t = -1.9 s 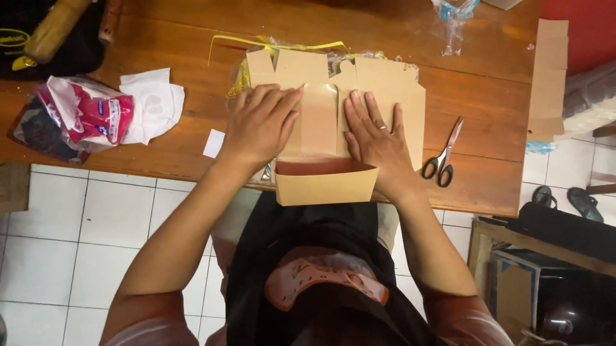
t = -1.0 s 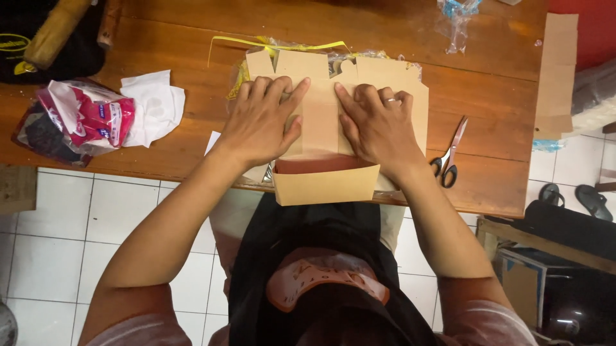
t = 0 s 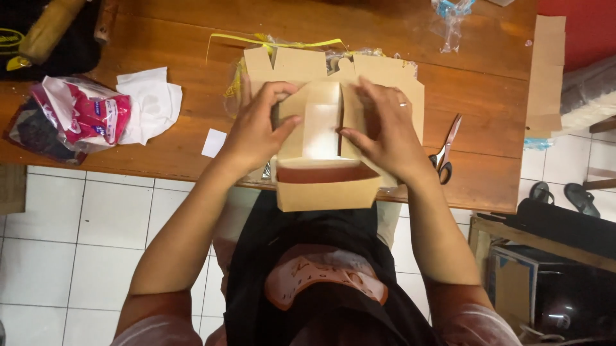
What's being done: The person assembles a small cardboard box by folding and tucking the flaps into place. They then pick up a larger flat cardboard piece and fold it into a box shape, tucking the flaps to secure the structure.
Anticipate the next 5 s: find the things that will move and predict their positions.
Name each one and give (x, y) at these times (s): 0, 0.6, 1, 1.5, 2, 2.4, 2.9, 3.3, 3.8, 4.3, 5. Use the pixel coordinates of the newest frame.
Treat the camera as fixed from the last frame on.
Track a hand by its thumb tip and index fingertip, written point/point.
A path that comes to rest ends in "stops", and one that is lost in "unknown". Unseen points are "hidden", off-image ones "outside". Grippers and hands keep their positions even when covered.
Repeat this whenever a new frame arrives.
small brown cardboard box: (324, 149) (351, 145) (353, 97) (362, 93) (374, 97) (391, 97) (396, 98) (429, 110) (529, 144) (563, 166) (514, 116)
left hand: (301, 121)/(296, 88) (302, 130)/(306, 111) (315, 105)/(290, 119) (309, 109)/(299, 76) (318, 101)/(315, 92) (322, 101)/(331, 81) (328, 100)/(333, 83) (388, 125)/(374, 70) (528, 168)/(526, 117) (538, 178)/(555, 150) (511, 176)/(502, 127)
right hand: (343, 136)/(360, 79) (378, 133)/(387, 124) (389, 112)/(394, 131) (405, 89)/(402, 102) (420, 103)/(417, 111) (441, 113)/(437, 121) (449, 114)/(444, 122) (472, 123)/(471, 125) (560, 152)/(575, 141) (592, 178)/(614, 169) (572, 149)/(581, 137)

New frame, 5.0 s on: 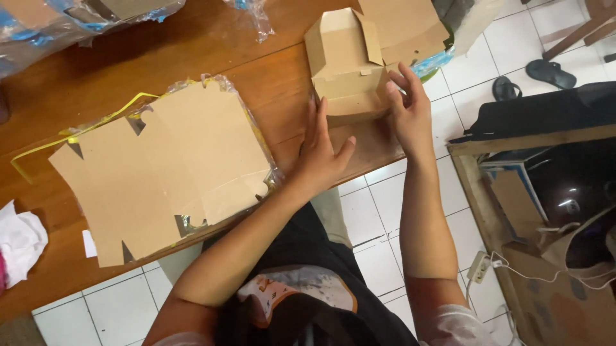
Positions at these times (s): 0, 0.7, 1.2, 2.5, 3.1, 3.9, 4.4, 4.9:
small brown cardboard box: (348, 72) (318, 71) stops
flat die-cut cardboard sheet: (168, 171) (168, 171) (168, 171) (168, 171) (189, 165) (196, 163) (205, 158) (203, 162)
left hand: (353, 140)/(322, 99) (305, 194)/(301, 208) (175, 241)/(154, 214) (138, 270)/(120, 252) (100, 254)/(101, 256) (138, 250)/(119, 234) (137, 226)/(115, 221) (139, 223)/(115, 214)
right hand: (389, 84)/(399, 64) (346, 133)/(352, 126) (351, 128)/(346, 123) (129, 278)/(112, 247) (117, 247)/(115, 241) (142, 237)/(121, 172) (101, 170)/(94, 134) (100, 155)/(89, 153)

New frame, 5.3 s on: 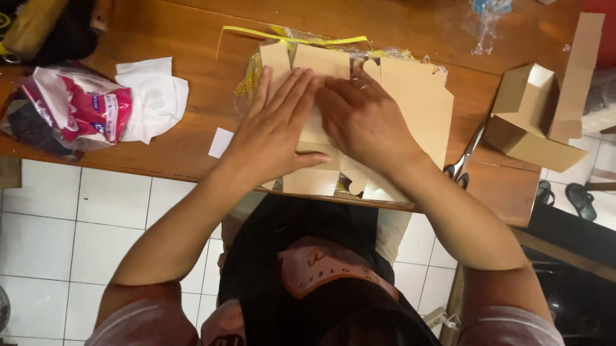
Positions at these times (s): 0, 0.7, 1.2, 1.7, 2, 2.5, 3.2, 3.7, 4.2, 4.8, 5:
left hand: (331, 161)/(317, 79) (281, 84)/(269, 40) (280, 73)/(275, 76) (281, 112)/(283, 82) (275, 166)/(282, 115) (264, 195)/(270, 172) (277, 169)/(263, 149) (273, 153)/(255, 143) (309, 142)/(346, 109) (336, 116)/(338, 98) (341, 113)/(339, 95)
right hand: (330, 108)/(317, 90) (305, 127)/(319, 97) (307, 130)/(317, 95) (304, 134)/(315, 95) (308, 120)/(306, 91) (301, 184)/(298, 127) (307, 169)/(301, 123) (308, 168)/(306, 120) (375, 102)/(381, 67) (370, 92)/(384, 75) (372, 91)/(371, 68)

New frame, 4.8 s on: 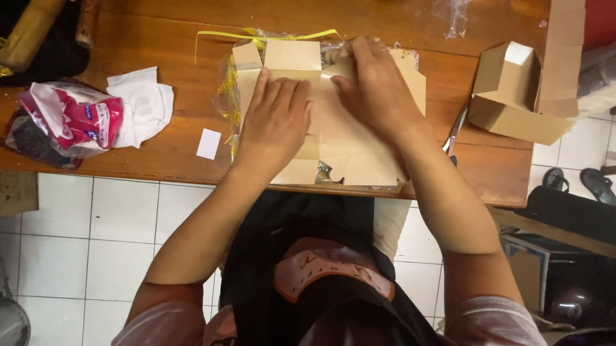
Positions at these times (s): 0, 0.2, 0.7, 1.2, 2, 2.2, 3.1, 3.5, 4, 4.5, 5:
left hand: (308, 105)/(307, 88) (313, 102)/(308, 85) (315, 103)/(313, 80) (314, 110)/(321, 82) (309, 155)/(325, 146) (316, 154)/(323, 148) (315, 158)/(320, 152) (319, 161)/(324, 151) (339, 175)/(341, 155) (350, 183)/(336, 156) (345, 155)/(357, 150)
right hand: (339, 80)/(347, 61) (342, 80)/(336, 56) (324, 102)/(328, 83) (329, 117)/(328, 78) (339, 175)/(334, 117) (337, 191)/(331, 139) (342, 176)/(349, 161) (341, 157)/(342, 138) (336, 155)/(370, 117) (348, 159)/(383, 109) (365, 201)/(376, 150)

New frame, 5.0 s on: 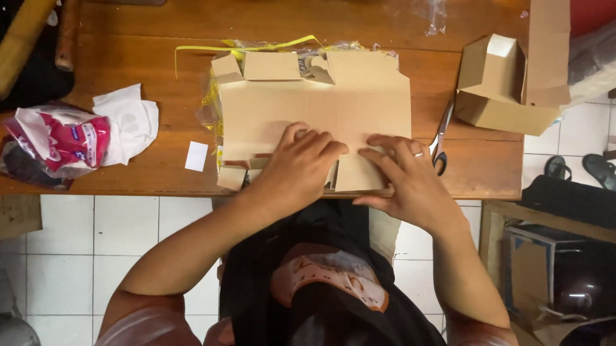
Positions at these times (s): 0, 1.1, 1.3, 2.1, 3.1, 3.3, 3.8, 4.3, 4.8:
left hand: (328, 160)/(340, 154) (339, 179)/(364, 160) (347, 192)/(364, 166) (375, 192)/(358, 175) (370, 189)/(358, 163) (371, 189)/(358, 162) (374, 186)/(354, 170) (355, 154)/(356, 115) (353, 155)/(354, 117)
right hand: (352, 204)/(358, 153) (367, 164)/(393, 112) (362, 163)/(396, 100) (360, 79)/(368, 41) (351, 94)/(341, 54) (369, 82)/(358, 82) (341, 125)/(348, 90) (396, 84)/(390, 61) (397, 85)/(390, 93)

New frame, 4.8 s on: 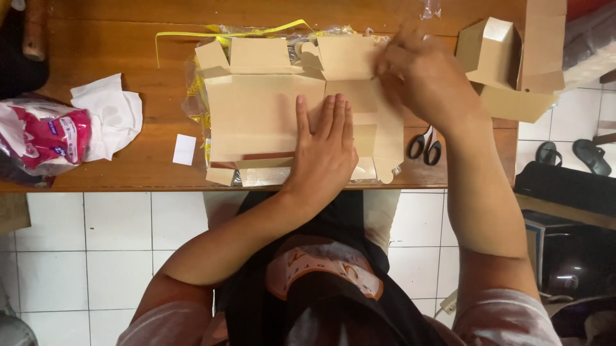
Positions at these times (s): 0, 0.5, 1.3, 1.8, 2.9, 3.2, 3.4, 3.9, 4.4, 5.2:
flat die-cut cardboard sheet: (302, 112) (299, 113) (303, 114) (300, 114) (301, 114) (308, 131) (311, 128) (298, 115) (284, 127) (324, 89)
left hand: (346, 144)/(347, 104) (348, 142)/(348, 103) (350, 139)/(349, 103) (352, 139)/(349, 107) (353, 138)/(349, 106) (383, 171)/(376, 158) (375, 186)/(371, 187) (308, 192)/(308, 182) (283, 178)/(288, 162) (294, 166)/(307, 155)
right hand: (391, 70)/(385, 79) (370, 98)/(373, 76) (374, 184)/(375, 150) (378, 157)/(387, 161) (402, 175)/(402, 124) (388, 113)/(414, 57) (375, 103)/(371, 95) (374, 116)/(381, 100) (307, 102)/(307, 62) (386, 82)/(395, 63)

